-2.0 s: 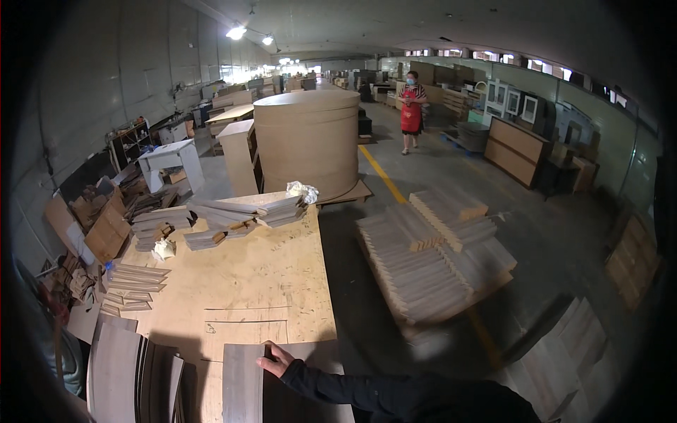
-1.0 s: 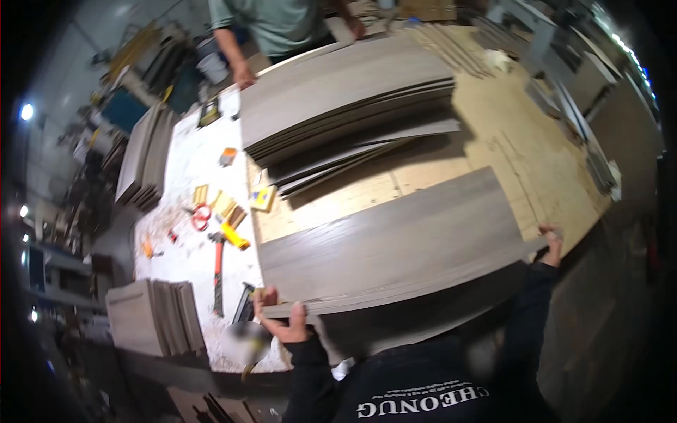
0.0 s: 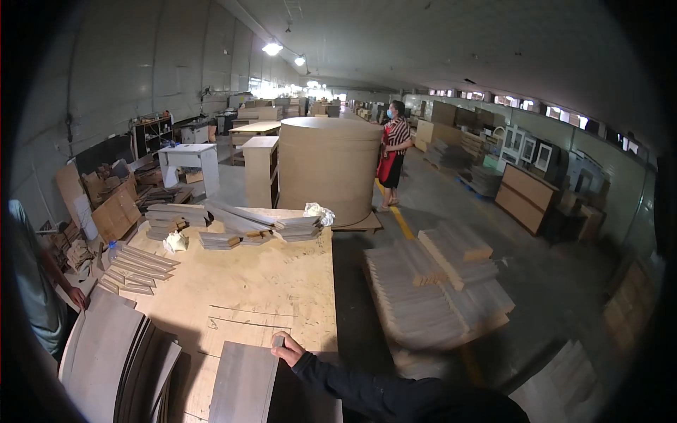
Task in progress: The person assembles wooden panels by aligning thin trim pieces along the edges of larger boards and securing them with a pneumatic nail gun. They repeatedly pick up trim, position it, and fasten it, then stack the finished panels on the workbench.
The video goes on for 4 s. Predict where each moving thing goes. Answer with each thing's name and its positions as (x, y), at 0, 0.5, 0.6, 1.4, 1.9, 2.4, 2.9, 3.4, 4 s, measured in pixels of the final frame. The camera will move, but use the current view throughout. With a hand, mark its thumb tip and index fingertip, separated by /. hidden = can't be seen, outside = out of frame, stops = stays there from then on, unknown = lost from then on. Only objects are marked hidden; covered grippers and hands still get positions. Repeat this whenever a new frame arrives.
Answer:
grey wood-grain framed door panel: (284, 393) (286, 390) (285, 389) (283, 393) (298, 394) (281, 395) outside (284, 392) (280, 385)
right hand: (274, 348)/(274, 342) (274, 346)/(274, 341) (275, 343)/(274, 337) (272, 346)/(272, 339) (294, 330)/(281, 340) (292, 362)/(291, 345) (286, 328)/(278, 324) (281, 338)/(280, 339) (280, 335)/(281, 336)

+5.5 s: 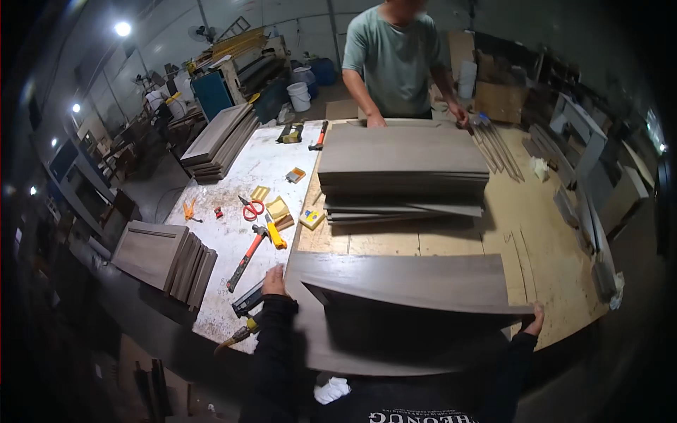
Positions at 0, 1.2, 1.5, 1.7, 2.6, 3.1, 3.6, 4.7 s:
grey wood-grain framed door panel: (415, 330) (434, 322) (450, 317) (450, 316) (556, 231) (498, 231) (523, 234) (197, 258)
claw hammer with red and black handle: (250, 254) (448, 307) (488, 293) (490, 295) (365, 221) (343, 80) (294, 87) hidden
left hand: (284, 266)/(287, 265) (402, 335)/(415, 312) (443, 324)/(465, 299) (446, 322)/(466, 295) (369, 280)/(361, 254) (288, 146)/(313, 78) (271, 147)/(274, 115) (207, 296)/(189, 297)
right hand: (541, 310)/(537, 304) (502, 302)/(505, 292) (494, 304)/(500, 292) (495, 303)/(501, 290) (572, 224)/(585, 182) (485, 142)/(477, 115) (563, 188)/(567, 164) (289, 293)/(290, 261)

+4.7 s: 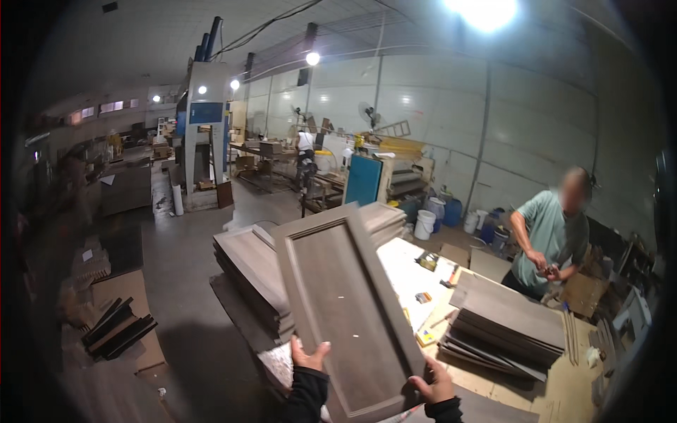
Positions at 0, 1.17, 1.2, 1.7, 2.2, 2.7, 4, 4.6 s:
grey wood-grain framed door panel: (344, 312) (498, 411) (495, 410) (489, 409) (496, 417) outside outside (488, 420)
claw hammer with red and black handle: hidden (387, 401) (384, 392) (458, 350) (491, 386) outside (429, 333) (331, 339)
left hand: (325, 345)/(299, 334) (374, 422)/(381, 413) (367, 416)/(375, 407) (447, 361)/(467, 345) (476, 391)/(500, 380) outside/(534, 418) (420, 341)/(432, 326) (429, 344)/(429, 334)
right hand: (409, 379)/(425, 357) outside outside (497, 402)/(502, 392) outside/(518, 422) outside unknown

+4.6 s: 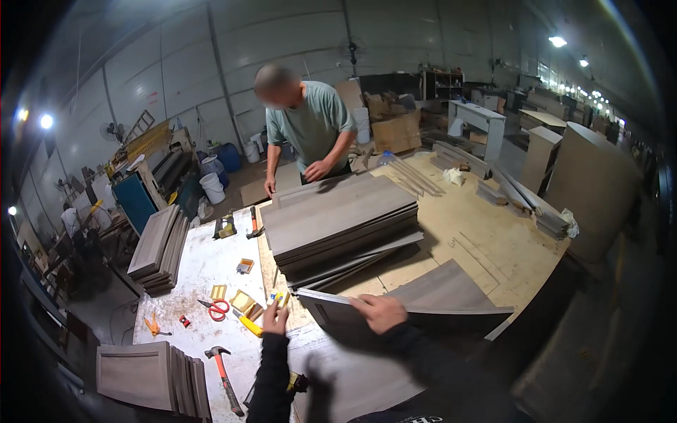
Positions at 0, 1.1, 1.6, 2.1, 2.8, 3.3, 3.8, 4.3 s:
grey wood-grain framed door panel: (407, 328) (407, 357) (346, 342) (165, 368) (137, 375) (132, 372) (138, 368) (138, 368)
left hand: (285, 309)/(277, 300) (306, 336)/(318, 341) (259, 368)/(240, 368) (134, 379)/(118, 379) (150, 397)/(139, 407) (178, 404)/(160, 396) stops
right hand: (371, 309)/(358, 300) (465, 331)/(481, 305) (441, 332)/(443, 320) (218, 355)/(224, 325) (178, 353)/(175, 334) (177, 356)/(163, 338) (178, 370)/(165, 348) (177, 372)/(165, 349)

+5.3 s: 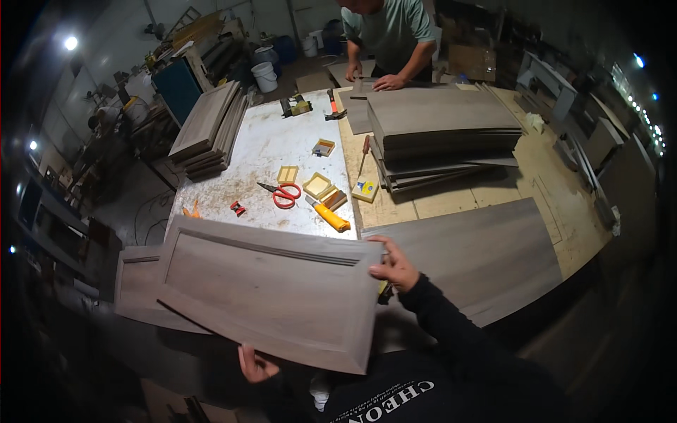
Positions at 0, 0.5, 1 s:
grey wood-grain framed door panel: (267, 291) (447, 286) (481, 275)
left hand: (266, 358)/(242, 342) (359, 269)/(373, 257) (437, 285)/(437, 282)
right hand: (373, 270)/(370, 241) (548, 260)/(547, 252) (570, 271)/(564, 268)

